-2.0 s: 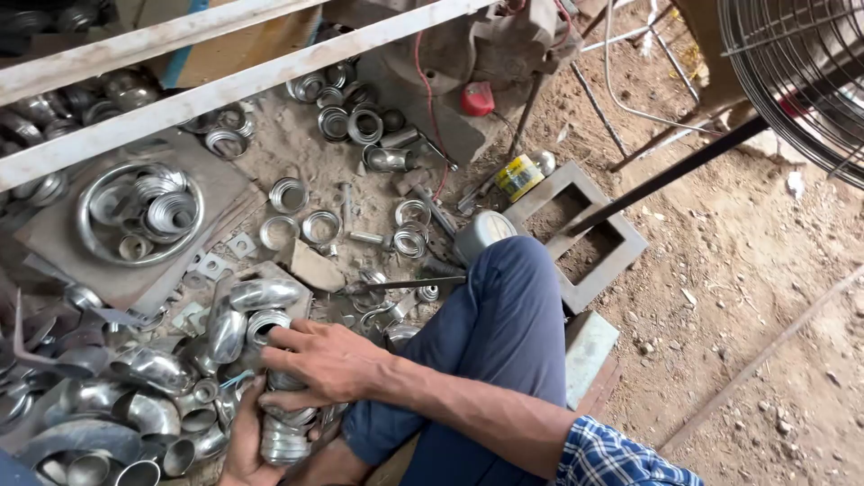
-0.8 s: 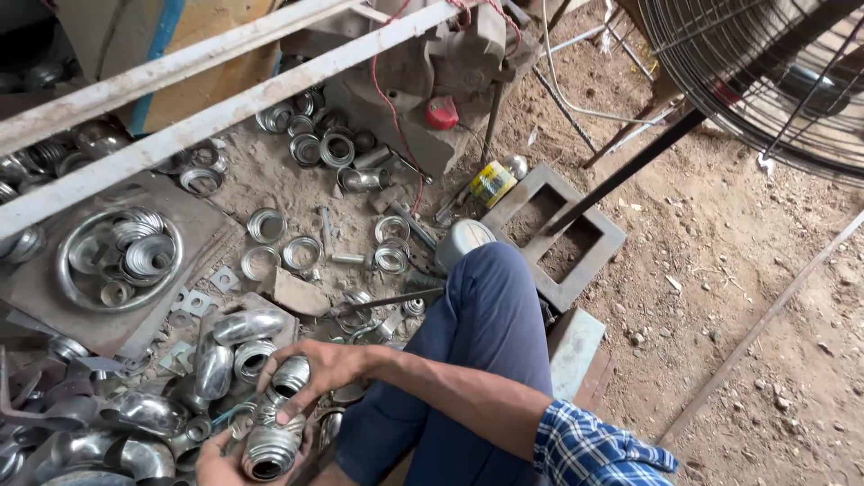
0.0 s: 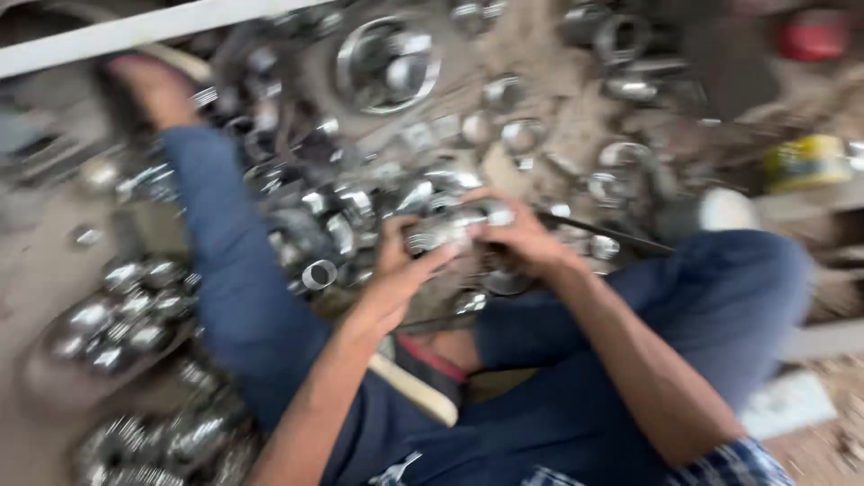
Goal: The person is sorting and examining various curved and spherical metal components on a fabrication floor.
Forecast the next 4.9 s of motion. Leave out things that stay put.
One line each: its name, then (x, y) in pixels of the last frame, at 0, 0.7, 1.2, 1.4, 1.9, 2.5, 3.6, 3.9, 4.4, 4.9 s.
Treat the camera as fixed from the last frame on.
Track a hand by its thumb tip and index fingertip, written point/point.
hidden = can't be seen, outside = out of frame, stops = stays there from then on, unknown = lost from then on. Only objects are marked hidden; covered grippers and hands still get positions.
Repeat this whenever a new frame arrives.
stack of steel rings: (456, 227) (445, 225) (440, 235) (441, 238) (446, 241) (445, 239) (443, 246) (445, 245) (442, 247) (446, 257)
left hand: (448, 251)/(422, 221) (436, 244)/(421, 221) (437, 267)/(424, 228) (438, 270)/(422, 231) (450, 274)/(427, 230) (442, 271)/(428, 228) (424, 273)/(426, 231) (416, 274)/(422, 230) (407, 277)/(412, 233) (419, 281)/(423, 239)
right hand: (472, 234)/(464, 204) (459, 230)/(456, 199) (458, 250)/(449, 214) (461, 253)/(450, 217) (465, 257)/(454, 219) (460, 265)/(455, 215) (467, 276)/(453, 207) (468, 281)/(453, 212) (465, 269)/(469, 207) (466, 293)/(444, 222)

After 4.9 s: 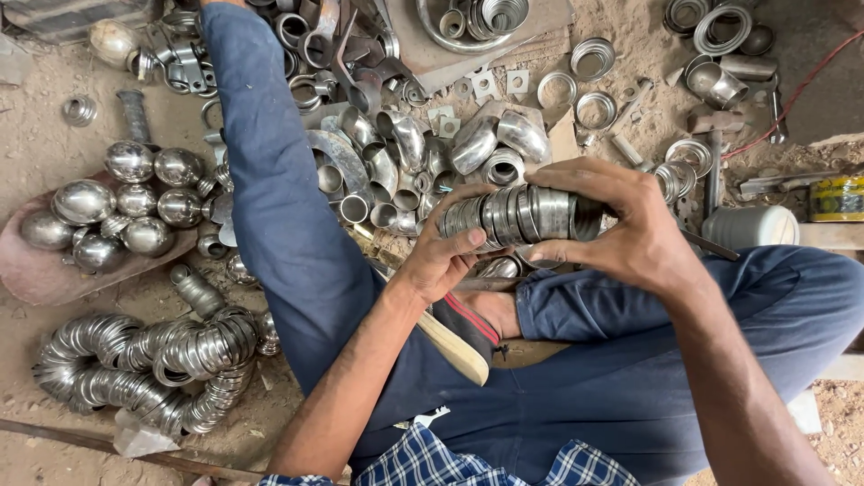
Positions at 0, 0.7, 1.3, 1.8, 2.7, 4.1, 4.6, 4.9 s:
stack of steel rings: (520, 217) (516, 228) (511, 223) (532, 219) (494, 214) (495, 232) (506, 235) (504, 232)
left hand: (481, 236)/(490, 191) (491, 243)/(498, 202) (464, 205)/(498, 188) (484, 215)/(515, 192) (434, 173)/(508, 187) (459, 195)/(493, 200) (478, 222)/(510, 205) (473, 223)/(501, 210)
right hand: (537, 262)/(535, 179) (515, 256)/(528, 194) (557, 188)/(531, 198) (585, 185)/(540, 162) (595, 192)/(588, 138) (500, 244)/(511, 214) (511, 247)/(517, 207) (518, 238)/(542, 206)

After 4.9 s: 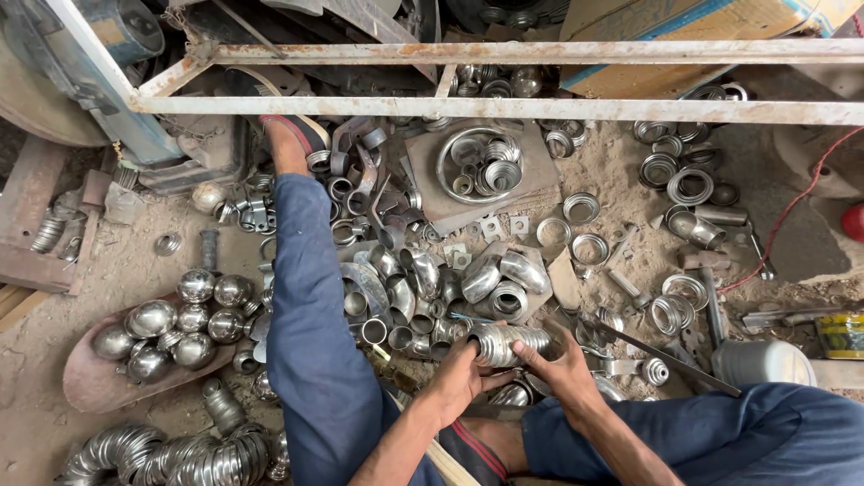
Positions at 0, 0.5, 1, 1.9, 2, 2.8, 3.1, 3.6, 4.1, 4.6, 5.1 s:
stack of steel rings: (509, 344) (507, 347) (509, 255) (461, 145) stops
steel pipe elbow: (481, 281) (481, 281) (481, 281) (481, 281) (481, 281) (481, 281) (481, 281) (481, 281) (489, 266) (476, 278) (488, 277)
steel pipe elbow: (524, 271) (524, 271) (524, 271) (524, 271) (524, 271) (524, 271) (524, 271) (524, 271) (522, 265) (552, 251) (529, 275)
left hand: (481, 336)/(506, 325) (480, 351)/(502, 325) (512, 281)/(472, 265) (441, 164)/(447, 148) (445, 169)/(452, 157) (491, 334)/(482, 290) (493, 337)/(487, 301) (489, 307)/(480, 271) (494, 282)/(480, 245) (474, 267)/(481, 254) (505, 285)/(498, 266)
right hand: (521, 349)/(543, 322) (515, 357)/(525, 321) (522, 265)/(541, 225) (537, 133)/(518, 99) (559, 149)/(532, 128) (529, 316)/(525, 276) (530, 315)/(525, 278) (545, 297)/(525, 273) (531, 291)/(533, 244) (569, 262)/(561, 242) (540, 287)/(545, 269)

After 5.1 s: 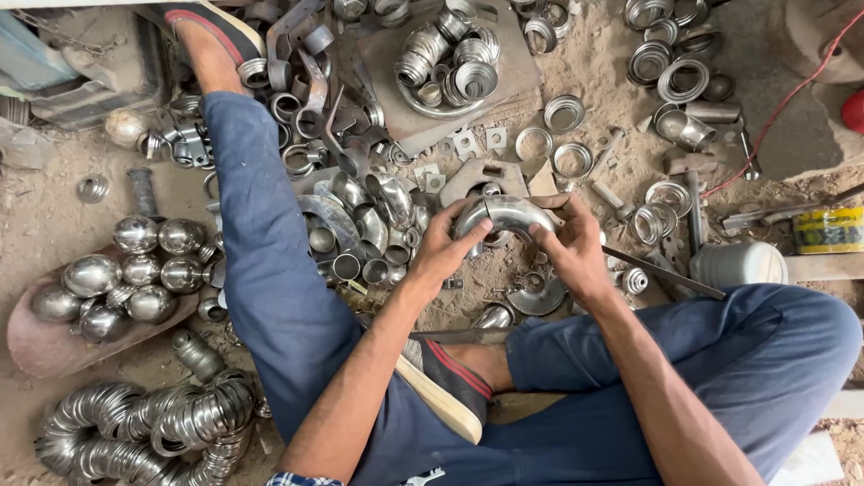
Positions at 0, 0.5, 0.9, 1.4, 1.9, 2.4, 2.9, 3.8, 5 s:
steel pipe elbow: (471, 220) (469, 221) (470, 223) (466, 227) (462, 227) (380, 230) (373, 227) (443, 238) (450, 240)
steel pipe elbow: (520, 215) (516, 215) (517, 217) (513, 216) (512, 215) (387, 179) (377, 175) (460, 197) (467, 195)
steel pipe elbow: (390, 198) (390, 198) (390, 198) (390, 198) (390, 198) (407, 210) (424, 221) (518, 200) (523, 201)
left hand: (491, 228)/(483, 204) (493, 230)/(488, 202) (493, 232)/(490, 205) (490, 237)/(483, 198) (491, 234)/(480, 194) (375, 209)/(369, 187) (361, 203)/(352, 183) (441, 213)/(427, 189) (449, 212)/(435, 188)
right hand: (532, 228)/(538, 206) (531, 229)/(534, 210) (530, 231)/(536, 211) (524, 228)/(527, 209) (525, 226)/(527, 207) (425, 207)/(440, 190) (441, 212)/(454, 212) (493, 219)/(500, 201) (495, 214)/(500, 200)

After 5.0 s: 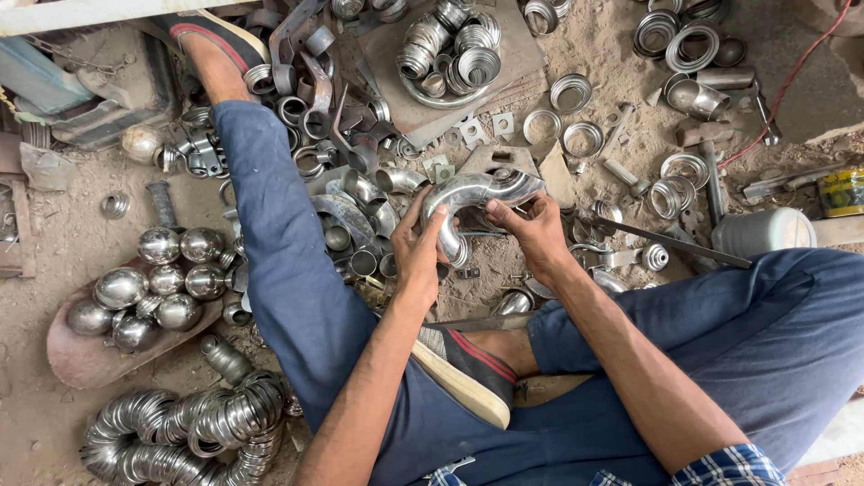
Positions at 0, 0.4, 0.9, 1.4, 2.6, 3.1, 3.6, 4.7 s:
steel pipe elbow: (447, 238) (449, 238) (451, 238) (453, 239) (462, 239) (462, 240) (461, 240) (485, 183)
steel pipe elbow: (462, 190) (463, 191) (464, 190) (465, 191) (475, 196) (474, 196) (475, 195) (529, 160)
steel pipe elbow: (517, 190) (518, 191) (519, 190) (520, 191) (531, 199) (532, 199) (532, 199) (592, 168)
left hand: (445, 209)/(430, 186) (445, 209)/(430, 187) (445, 210)/(430, 187) (445, 212)/(431, 187) (457, 216)/(444, 198) (454, 216)/(442, 206) (453, 213)/(441, 200) (473, 204)/(460, 181)
right hand: (491, 206)/(497, 192) (493, 207)/(497, 192) (492, 208)/(499, 193) (493, 208)/(499, 194) (493, 207)/(500, 199) (496, 207)/(502, 197) (494, 207)/(504, 199) (553, 168)/(559, 169)

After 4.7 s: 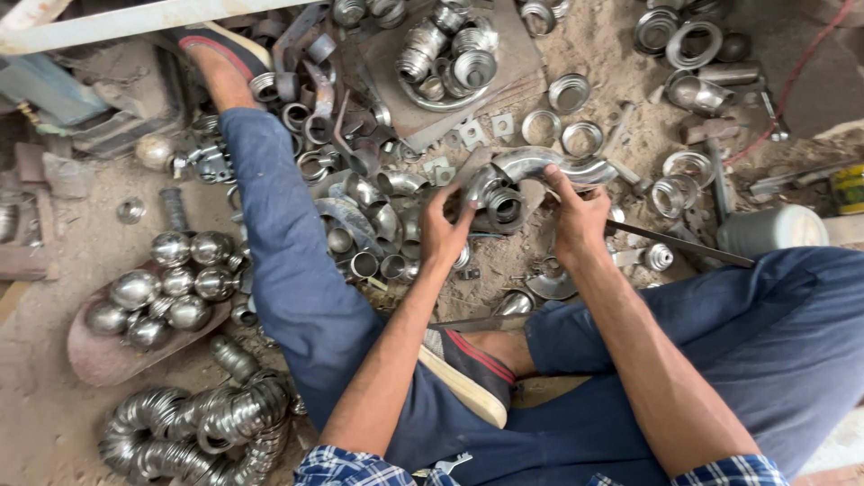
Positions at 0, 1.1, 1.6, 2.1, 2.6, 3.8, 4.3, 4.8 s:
steel pipe elbow: (528, 162) (533, 162) (529, 163) (519, 170) (508, 177) (513, 174) (515, 175) (517, 168)
steel pipe elbow: (589, 171) (593, 176) (589, 177) (573, 184) (559, 188) (566, 188) stops
steel pipe elbow: hidden (447, 234) (464, 243) (459, 238) (448, 226) (452, 213) (458, 226) (450, 234)
left hand: (472, 206)/(459, 183) (435, 220)/(440, 219) (481, 235)/(456, 225) (469, 222)/(461, 225) (445, 201)/(447, 216) (478, 214)/(436, 172) (448, 208)/(446, 192) (463, 226)/(449, 220)
right hand: (552, 171)/(558, 171) (556, 173)/(563, 172) (553, 175)/(557, 176) (536, 182)/(556, 183) (524, 189)/(535, 193) (531, 188)/(551, 192) (530, 186)/(545, 191) (535, 183)/(547, 185)

